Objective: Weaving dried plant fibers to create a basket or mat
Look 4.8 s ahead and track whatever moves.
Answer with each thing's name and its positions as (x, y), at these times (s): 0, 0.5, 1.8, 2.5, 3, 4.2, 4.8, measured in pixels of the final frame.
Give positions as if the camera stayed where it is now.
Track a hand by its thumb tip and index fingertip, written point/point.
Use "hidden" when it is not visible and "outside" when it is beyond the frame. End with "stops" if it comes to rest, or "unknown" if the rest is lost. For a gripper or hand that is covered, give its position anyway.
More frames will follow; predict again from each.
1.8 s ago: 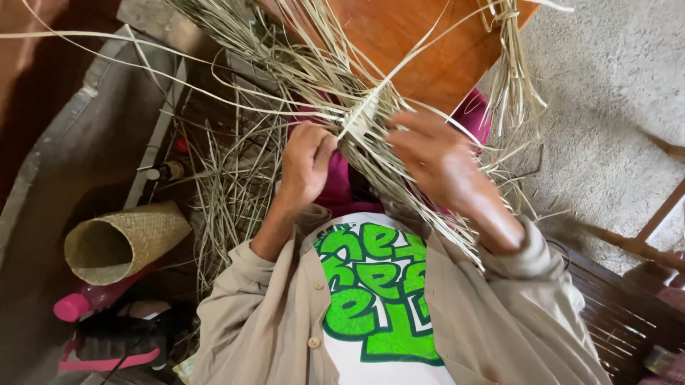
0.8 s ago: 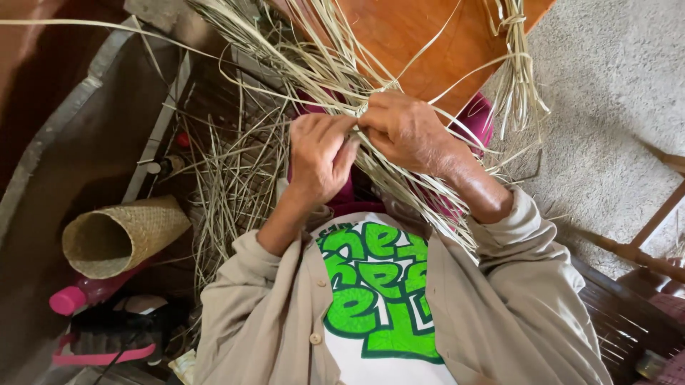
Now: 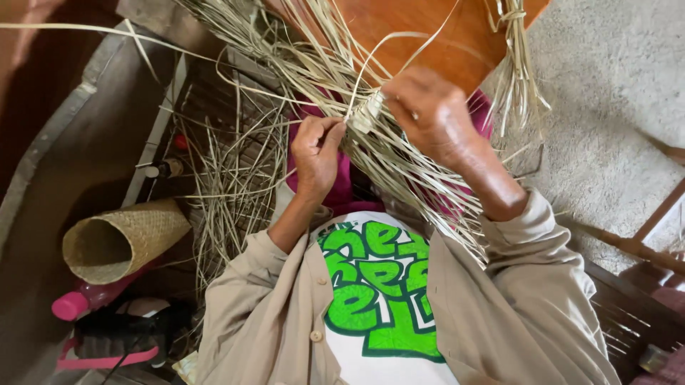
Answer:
partly woven dried fiber piece: (364, 115) (359, 117) (342, 121) (348, 122) (350, 125) (359, 113) (359, 118)
left hand: (342, 125)/(343, 124) (347, 121)/(345, 122) (330, 116)/(326, 118) (338, 117)/(340, 124) (343, 116)/(342, 115) (346, 106)/(345, 113) (351, 108)/(346, 113)
right hand: (388, 94)/(385, 88) (367, 117)/(366, 115) (324, 108)/(332, 105) (343, 121)/(344, 120) (333, 121)/(337, 113) (357, 117)/(359, 114) (349, 111)/(330, 115)

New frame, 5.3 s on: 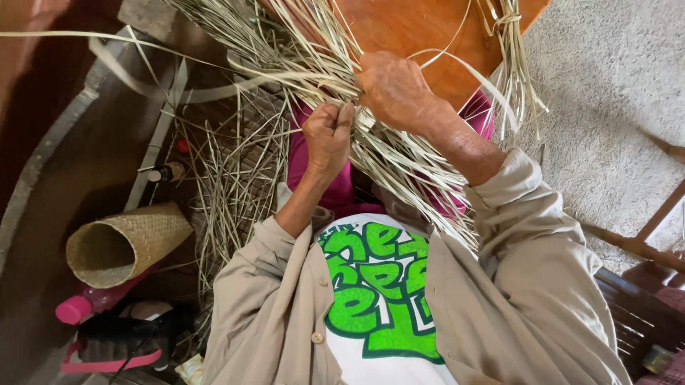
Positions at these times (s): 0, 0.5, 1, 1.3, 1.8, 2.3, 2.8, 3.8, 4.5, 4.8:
partly woven dried fiber piece: (362, 115) (369, 117) (367, 112) (366, 119) (362, 115) (363, 114) (342, 121) (350, 132) (352, 129) (353, 127)
left hand: (350, 105)/(340, 133) (353, 118)/(342, 123) (338, 108)/(336, 119) (192, 64)/(204, 72) (323, 125)/(321, 123) (353, 126)/(334, 121) (327, 139)/(307, 134) (300, 142)/(304, 138) (326, 143)/(317, 137) (325, 137)/(318, 133)
right hand: (359, 93)/(374, 94) (367, 160)/(397, 110) (378, 156)/(385, 148) (387, 157)/(382, 159) (382, 153)/(379, 152) (373, 154)/(375, 158) (364, 155)/(393, 117) (364, 178)/(391, 132) (361, 177)/(383, 134) (361, 177)/(380, 134)

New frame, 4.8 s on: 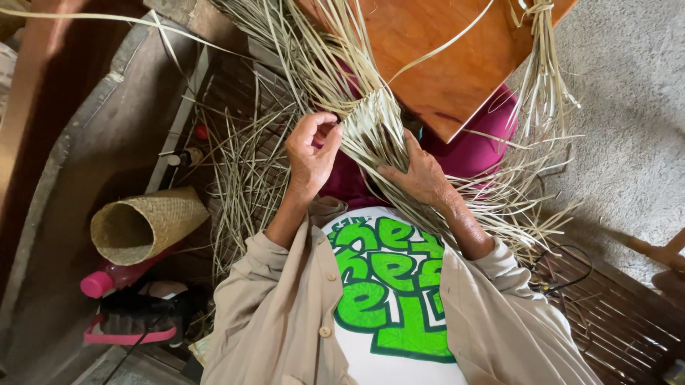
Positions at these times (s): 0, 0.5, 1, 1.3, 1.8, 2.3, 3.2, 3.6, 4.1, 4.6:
left hand: (341, 127)/(335, 122) (348, 116)/(338, 115) (357, 108)/(342, 114) (366, 102)/(345, 112) (368, 99)/(346, 109) (374, 93)/(354, 92) (363, 98)/(362, 94) (365, 104)/(361, 109) (351, 104)/(349, 107) (350, 101)/(350, 101)
right hand: (377, 168)/(398, 125) (378, 169)/(398, 126) (380, 170)/(400, 129) (380, 171)/(400, 129) (379, 170)/(401, 130) (377, 172)/(399, 128) (374, 124)/(375, 117) (378, 100)/(378, 107) (389, 100)/(402, 89) (394, 164)/(399, 166)

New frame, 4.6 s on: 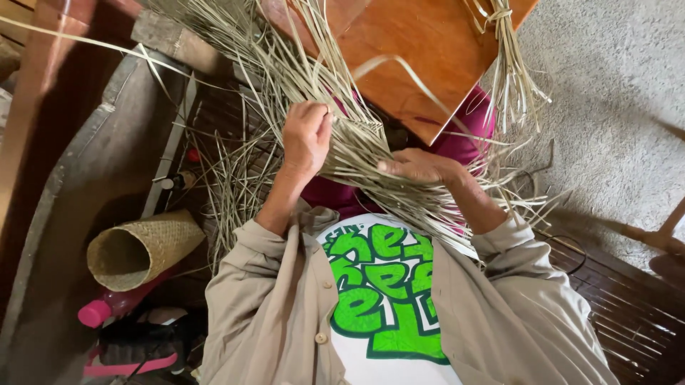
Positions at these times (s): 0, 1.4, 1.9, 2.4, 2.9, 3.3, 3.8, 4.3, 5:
partly woven dried fiber piece: (355, 137) (361, 134) (360, 140) (359, 141) (359, 140) (359, 139) (362, 137) (366, 134) (369, 133)
left hand: (331, 113)/(331, 113) (321, 137)/(324, 130) (320, 145)/(322, 139) (323, 147)/(324, 138) (331, 143)/(325, 142) (337, 137)/(322, 136) (346, 132)/(334, 135) (358, 129)/(333, 136) (374, 124)/(354, 120)
right hand: (378, 169)/(385, 172) (394, 168)/(399, 133) (394, 169)/(400, 133) (394, 166)/(398, 134) (393, 171)/(397, 136) (390, 173)/(396, 138) stops

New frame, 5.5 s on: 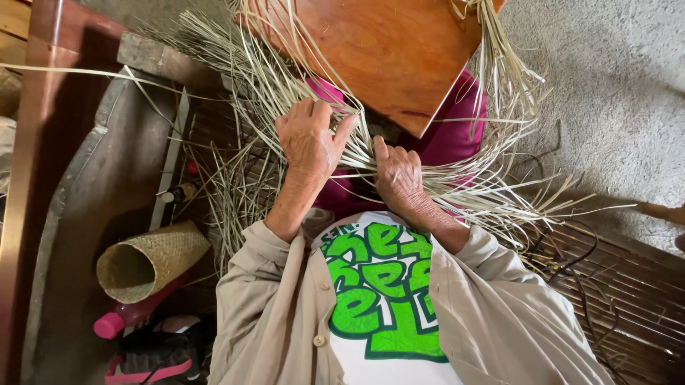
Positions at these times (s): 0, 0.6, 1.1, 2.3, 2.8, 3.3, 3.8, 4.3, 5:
partly woven dried fiber piece: (351, 133) (347, 133) (342, 130) (336, 116) (335, 126) stops
left hand: (359, 120)/(328, 121) (350, 119)/(318, 125) (267, 126)/(268, 129) (312, 139)/(299, 147) (291, 133)/(303, 153) (292, 149)/(293, 151) (310, 147)/(302, 145) (302, 145)/(298, 138) (308, 137)/(297, 145)
right hand: (380, 167)/(378, 136) (381, 169)/(376, 136) (363, 176)/(360, 170) (365, 150)/(371, 121) (354, 170)/(360, 157) (350, 168)/(355, 158) (345, 171)/(350, 158) (340, 177)/(347, 161) (339, 178)/(346, 162)

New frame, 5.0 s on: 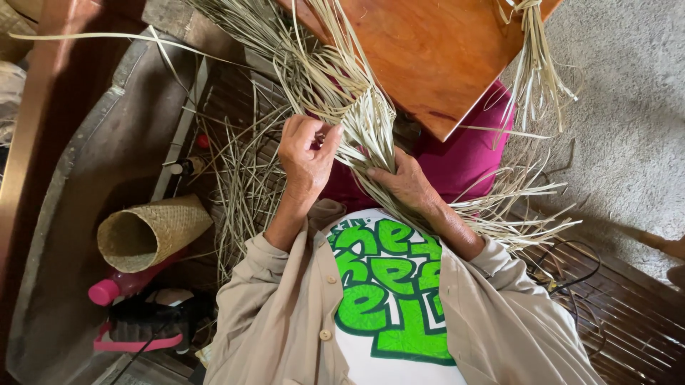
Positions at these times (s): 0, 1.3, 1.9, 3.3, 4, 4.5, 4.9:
partly woven dried fiber piece: (365, 120) (368, 125) (368, 125) (353, 128) (362, 134) stops
left hand: (339, 125)/(326, 132) (351, 112)/(331, 127) (357, 110)/(329, 128) (320, 110)/(305, 106) (332, 129)/(329, 122) (323, 128)/(321, 113) (332, 130)/(332, 122)
right hand: (362, 171)/(370, 156) (362, 174)/(371, 163) (364, 175)/(374, 165) (380, 187)/(384, 161) (397, 175)/(396, 144) stops

